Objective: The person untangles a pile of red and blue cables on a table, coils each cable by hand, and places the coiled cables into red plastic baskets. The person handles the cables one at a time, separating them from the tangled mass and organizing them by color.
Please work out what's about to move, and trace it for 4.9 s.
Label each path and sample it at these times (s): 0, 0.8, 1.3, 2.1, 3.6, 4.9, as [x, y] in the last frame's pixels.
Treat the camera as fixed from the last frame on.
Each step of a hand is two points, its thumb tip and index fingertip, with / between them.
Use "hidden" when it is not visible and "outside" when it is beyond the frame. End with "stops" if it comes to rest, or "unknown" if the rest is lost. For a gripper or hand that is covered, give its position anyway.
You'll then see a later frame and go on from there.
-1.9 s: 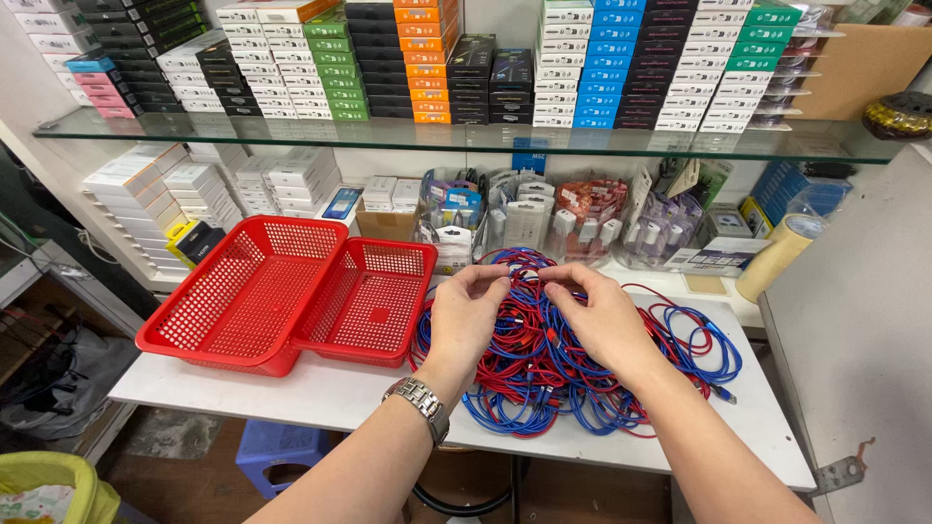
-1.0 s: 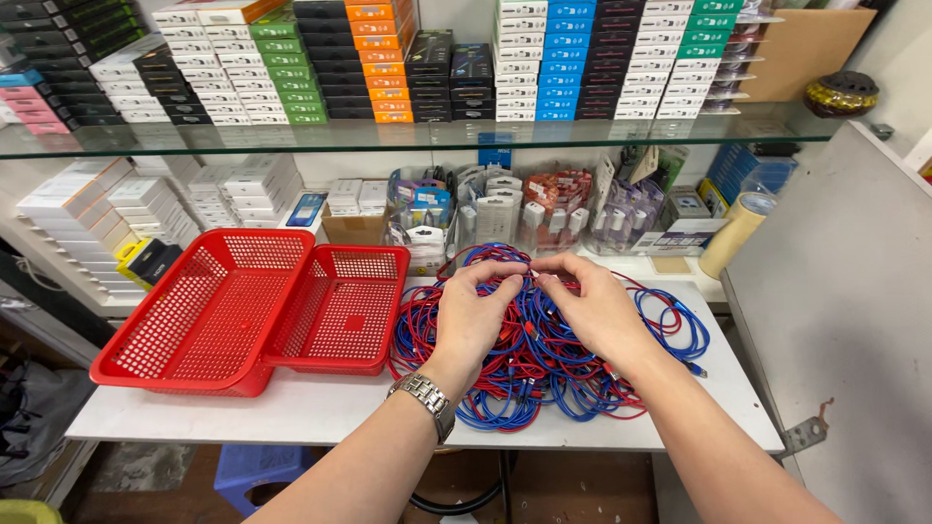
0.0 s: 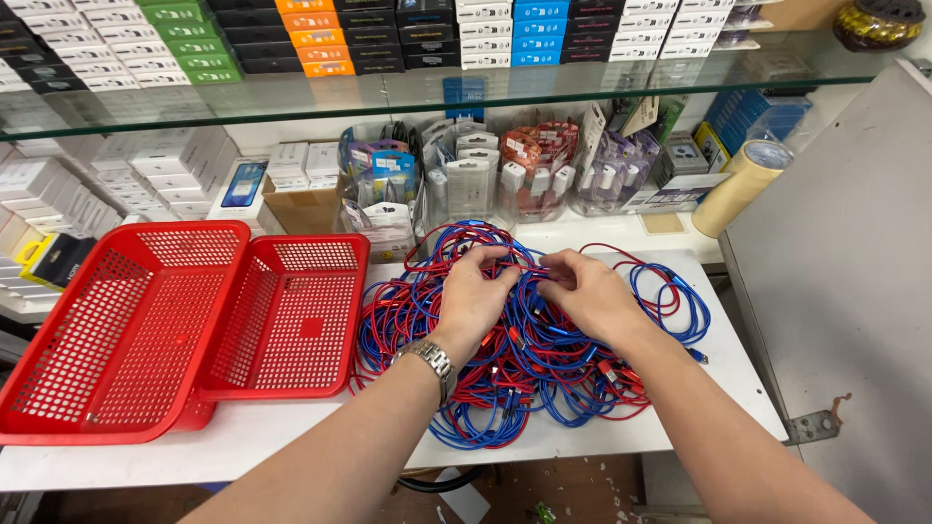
tangled pile of red and blue cables: [502, 338] [505, 337] [518, 336] [502, 338] [505, 341] [525, 353]
red charging cable: hidden hidden hidden hidden [540, 246] [563, 196]
left hand: [514, 271]/[503, 253] [567, 276]/[562, 268] [526, 303]/[513, 278] [451, 292]/[449, 265] [534, 297]/[530, 297] [479, 231]/[475, 257]
right hand: [538, 286]/[543, 262] [589, 306]/[622, 300] [605, 299]/[613, 274] [549, 289]/[555, 257] [575, 268]/[572, 239] [643, 176]/[645, 175]

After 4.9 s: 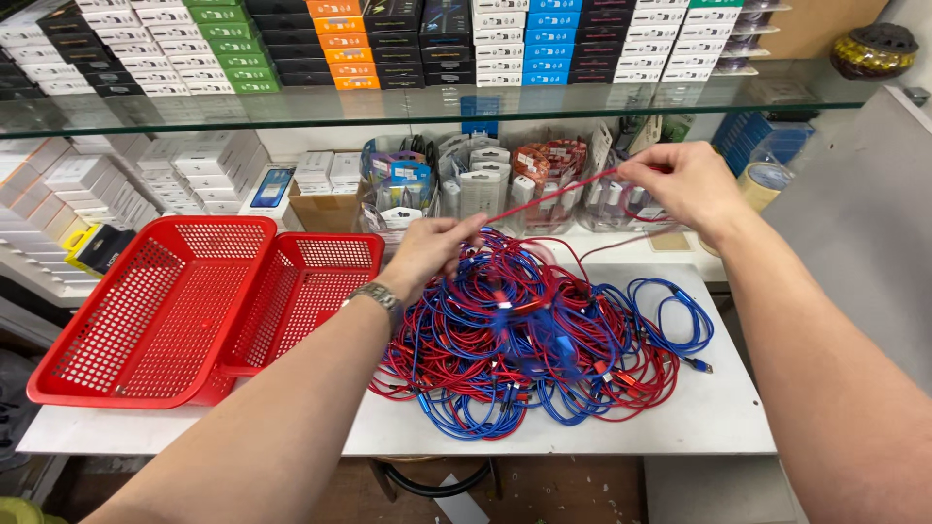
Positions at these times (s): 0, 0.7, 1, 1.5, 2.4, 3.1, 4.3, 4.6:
tangled pile of red and blue cables: [517, 335] [497, 334] [498, 339] [496, 339] [481, 330] [496, 348] stops
red charging cable: [556, 194] [458, 223] [437, 216] [438, 184] [430, 234] [392, 248] [341, 245] [386, 211]
left hand: [479, 222]/[476, 247] [441, 225]/[449, 222] [431, 302]/[422, 285] [398, 184]/[416, 227] [410, 320]/[405, 323] [392, 240]/[392, 249] [353, 183]/[400, 197] [290, 180]/[332, 171]
right hand: [630, 177]/[633, 177] [479, 345]/[492, 316] [532, 242]/[533, 236] [528, 251]/[538, 222] [516, 235]/[539, 240] [435, 279]/[428, 240] [435, 235]/[444, 193] [519, 228]/[527, 235]

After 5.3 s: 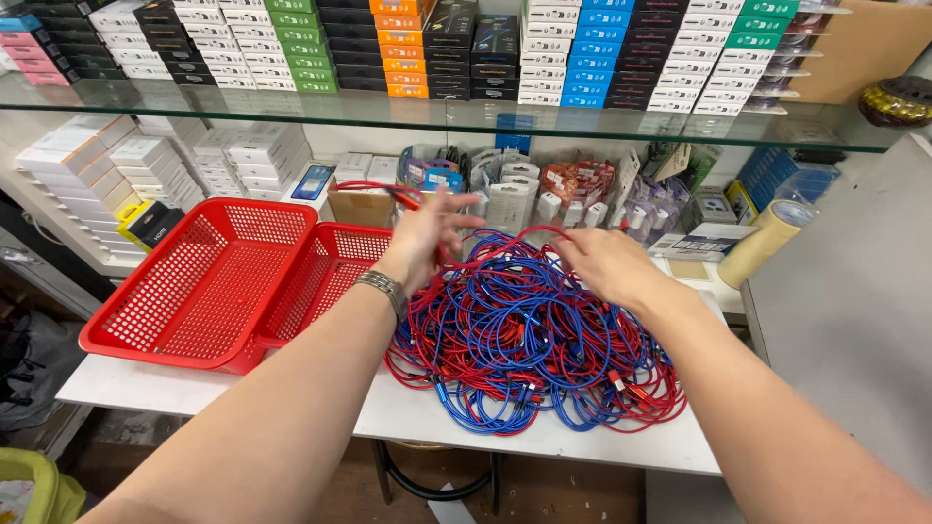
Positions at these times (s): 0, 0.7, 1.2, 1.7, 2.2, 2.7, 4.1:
red charging cable: [430, 211] [522, 217] [534, 242] [522, 178] [475, 216] [485, 243] [499, 245]
left hand: [440, 187]/[476, 202] [465, 207]/[465, 222] [520, 206]/[534, 225] [440, 211]/[434, 244] [460, 161]/[486, 159] [474, 172]/[500, 166] [513, 199]/[544, 210]
right hand: [560, 246]/[563, 251] [669, 234]/[662, 248] [613, 272]/[610, 252] [597, 174]/[578, 190] [485, 314]/[473, 327] [506, 299]/[498, 305] [529, 275]/[517, 303]

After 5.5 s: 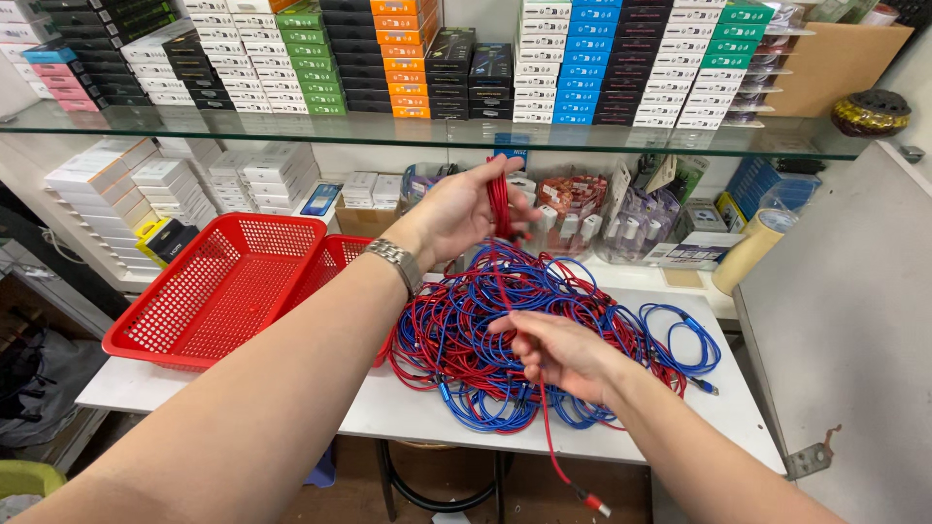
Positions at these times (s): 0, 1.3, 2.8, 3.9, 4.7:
red charging cable: [499, 211] [491, 243] [359, 254] [269, 264] [260, 268]
left hand: [502, 157]/[537, 178] [505, 204]/[527, 223] [327, 253]/[332, 256] [242, 258]/[254, 266] [351, 211]/[361, 210]
right hand: [516, 316]/[498, 332] [507, 240]/[512, 228] [382, 251]/[377, 246] [288, 274]/[285, 271] [369, 213]/[366, 218]

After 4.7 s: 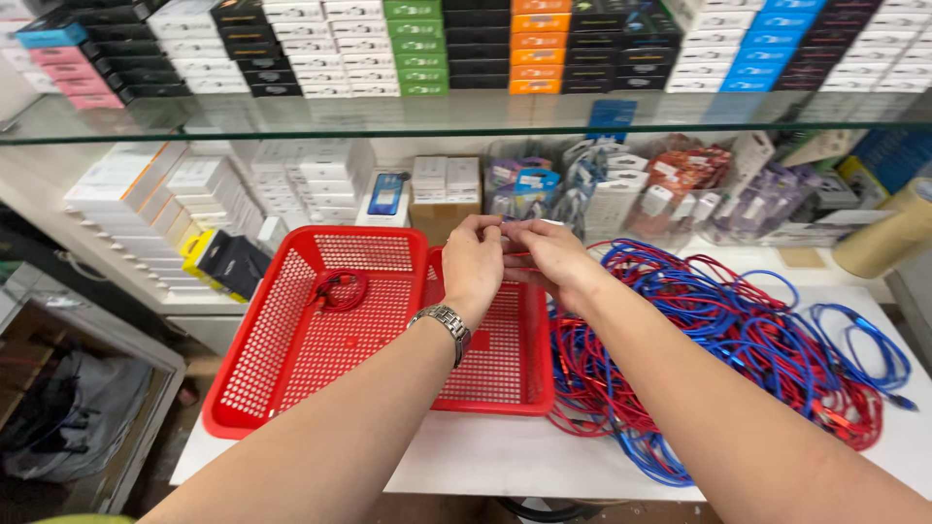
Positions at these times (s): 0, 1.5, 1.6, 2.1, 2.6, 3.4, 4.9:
blue charging cable: [859, 349] [885, 304] [865, 268] [783, 229] [766, 226] [800, 275] [778, 249]
left hand: [490, 227]/[495, 222] [818, 252]/[801, 233] [818, 223]/[797, 209] [748, 189]/[736, 156] [671, 247]/[664, 262] [590, 220]/[570, 194] [642, 215]/[652, 226]
right hand: [511, 228]/[501, 232] [873, 265]/[858, 255] [879, 235]/[876, 221] [805, 278]/[794, 233] [820, 179]/[797, 178] outside [901, 272]/[872, 293]

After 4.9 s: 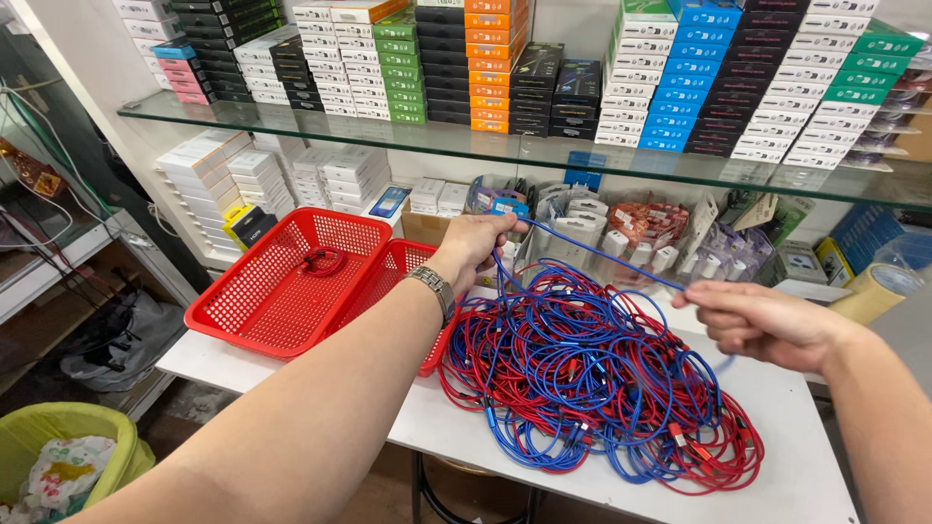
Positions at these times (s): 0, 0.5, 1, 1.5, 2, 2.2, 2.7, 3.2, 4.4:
blue charging cable: [597, 255] [551, 284] [588, 262] [606, 227] [552, 261] [561, 247] [581, 244] [546, 245] [554, 225]
left hand: [507, 216]/[517, 227] [523, 223]/[544, 212] [539, 216]/[546, 199] [540, 236]/[545, 251] [522, 243]/[546, 254] [535, 229]/[550, 242] [579, 191]/[602, 199] [520, 197]/[532, 195] [501, 187]/[524, 178]
right hand: [699, 292]/[683, 309] [639, 313]/[637, 327] [582, 227]/[557, 250] [660, 226]/[653, 245] [636, 301]/[635, 253] [579, 280]/[571, 274] [625, 248]/[611, 253] [612, 328]/[584, 337] [725, 293]/[709, 314]

